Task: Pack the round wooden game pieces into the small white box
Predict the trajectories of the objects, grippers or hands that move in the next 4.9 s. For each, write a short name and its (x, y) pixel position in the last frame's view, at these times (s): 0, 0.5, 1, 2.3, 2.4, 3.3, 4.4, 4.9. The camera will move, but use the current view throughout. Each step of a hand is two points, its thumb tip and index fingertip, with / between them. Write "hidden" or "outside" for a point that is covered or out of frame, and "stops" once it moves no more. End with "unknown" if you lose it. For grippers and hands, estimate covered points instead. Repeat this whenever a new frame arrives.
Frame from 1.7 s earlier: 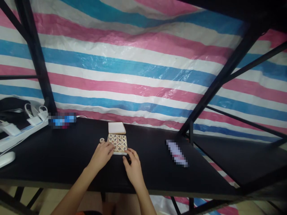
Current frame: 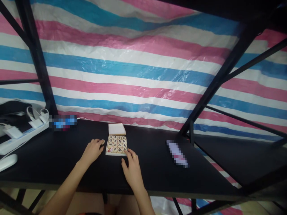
printed box lid with white inside: (117, 129) (117, 129) (117, 129) (117, 129) (117, 129) (117, 129) (117, 144) (115, 146)
round wooden game piece: (103, 142) (116, 162) (117, 161) (114, 157) (109, 149) (110, 149) hidden hidden
left hand: (102, 146)/(103, 142) (114, 166)/(117, 161) (116, 163)/(119, 159) (112, 156)/(114, 155) (109, 151)/(111, 151) (106, 155)/(110, 148) (105, 142)/(110, 140) (109, 145)/(109, 141)
right hand: (125, 159)/(124, 151) (118, 163)/(115, 159) (119, 162)/(116, 159) (121, 164)/(119, 158) (121, 163)/(119, 157) (127, 132)/(128, 130) (130, 140)/(125, 140) (123, 143)/(122, 140)

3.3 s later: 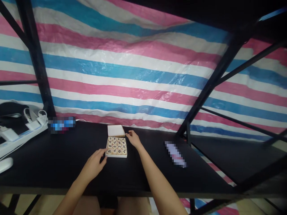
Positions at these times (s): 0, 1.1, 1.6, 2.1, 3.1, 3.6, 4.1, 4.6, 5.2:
small white box: (117, 147) (117, 147) (117, 147) (117, 145) (119, 142) (121, 141) (122, 140) (124, 139) hidden
printed box lid with white inside: (116, 131) (117, 145) (115, 147) (116, 145) (120, 148) (118, 144) (117, 136) (133, 144) (119, 138)
left hand: (106, 157)/(110, 149) (105, 143)/(110, 141) (108, 147)/(109, 143) (111, 147)/(110, 137) (110, 144)/(111, 140) (109, 138)/(111, 142) (116, 146)/(118, 138) (118, 149)/(118, 137) (113, 146)/(115, 139)
right hand: (127, 133)/(128, 132) (130, 141)/(125, 141) (123, 144)/(122, 141) (121, 145)/(122, 144) (126, 145)/(125, 139) (125, 141)/(123, 141) (119, 143)/(119, 143) (128, 141)/(126, 138) (124, 141)/(123, 137)

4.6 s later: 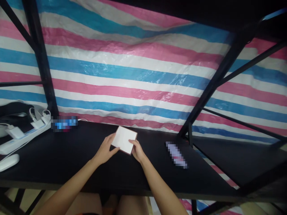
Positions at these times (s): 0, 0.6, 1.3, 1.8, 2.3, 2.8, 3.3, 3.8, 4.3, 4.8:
small white box: (124, 139) hidden hidden hidden (121, 141) (120, 144) (119, 148) stops
printed box lid with white inside: (133, 144) (120, 137) (121, 146) (122, 140) (122, 147) (119, 147) (124, 123) (119, 133) stops
left hand: (118, 149)/(119, 136) (114, 145)/(116, 138) (116, 143)/(115, 142) (114, 144)/(113, 139) (111, 141)/(112, 137) (114, 142)/(113, 141) (115, 123)/(116, 121) (111, 135)/(112, 137) stops
right hand: (128, 141)/(127, 138) (125, 140)/(123, 137) (126, 141)/(125, 140) (124, 146)/(124, 140) (128, 144)/(128, 136) (126, 142)/(126, 145) (132, 126)/(131, 123) (127, 136)/(124, 137) (127, 139)/(124, 136) (125, 142)/(123, 140)

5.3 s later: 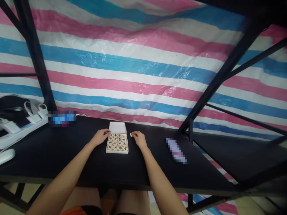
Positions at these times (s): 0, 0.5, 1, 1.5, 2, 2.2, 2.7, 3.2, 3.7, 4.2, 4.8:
round wooden game piece: (125, 140) (125, 140) (125, 139) (131, 138) (128, 138) stops
round wooden game piece: (125, 143) (125, 143) (125, 143) (125, 143) (125, 143) (125, 143) (129, 137) (129, 141) stops
round wooden game piece: (126, 148) (126, 148) (126, 148) (126, 148) (126, 148) (126, 148) (126, 148) (126, 148) (125, 148) (133, 144) hidden
right hand: (132, 133)/(130, 134) (132, 133)/(128, 132) (123, 141)/(122, 138) (131, 135)/(131, 136) (129, 134)/(126, 132) (123, 143)/(123, 140) (129, 138)/(130, 138) (131, 140)/(131, 141) (124, 149)/(123, 146) (133, 145)/(132, 143) (124, 147)/(123, 146)

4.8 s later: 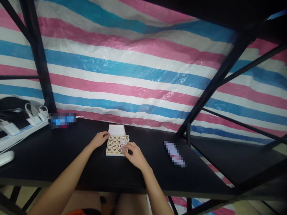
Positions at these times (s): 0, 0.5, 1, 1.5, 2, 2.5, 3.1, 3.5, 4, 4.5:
round wooden game piece: (120, 150) (127, 145) (131, 136) stops
round wooden game piece: (119, 146) (119, 146) (119, 146) (119, 146) (120, 146) (133, 139) stops
round wooden game piece: (119, 142) (119, 142) (119, 142) (119, 142) (119, 142) (119, 142) (119, 142) (119, 142) (124, 140) (135, 143)
right hand: (124, 150)/(123, 148) (125, 145)/(124, 143) (134, 138)/(131, 137) (134, 138)/(129, 135) (119, 150)/(118, 147) (132, 140)/(131, 139) (131, 141)/(132, 141) (124, 141)/(123, 141) (127, 141)/(124, 140) (134, 143)/(135, 139)

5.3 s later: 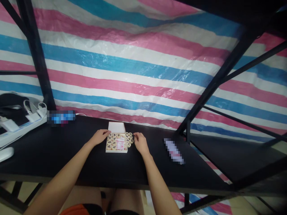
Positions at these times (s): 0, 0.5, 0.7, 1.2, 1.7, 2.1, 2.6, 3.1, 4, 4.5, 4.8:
round wooden game piece: (114, 147) (114, 147) (114, 147) (114, 147) (114, 147) (114, 147) (114, 146) (135, 136) stops
round wooden game piece: (119, 136) (119, 136) (119, 137) (138, 143) (134, 145) stops
round wooden game piece: (114, 142) (114, 142) (114, 142) (114, 142) (114, 142) (114, 142) (114, 142) (114, 142) (114, 142) (116, 142) (139, 136)
right hand: (135, 137)/(131, 136) (119, 139)/(116, 136) (120, 140)/(117, 138) (137, 145)/(137, 137) (136, 148)/(135, 136) (134, 145)/(134, 136) (113, 149)/(116, 148) (136, 134)/(136, 135) (133, 136)/(129, 133) (117, 144)/(118, 143) (137, 136)/(137, 134)

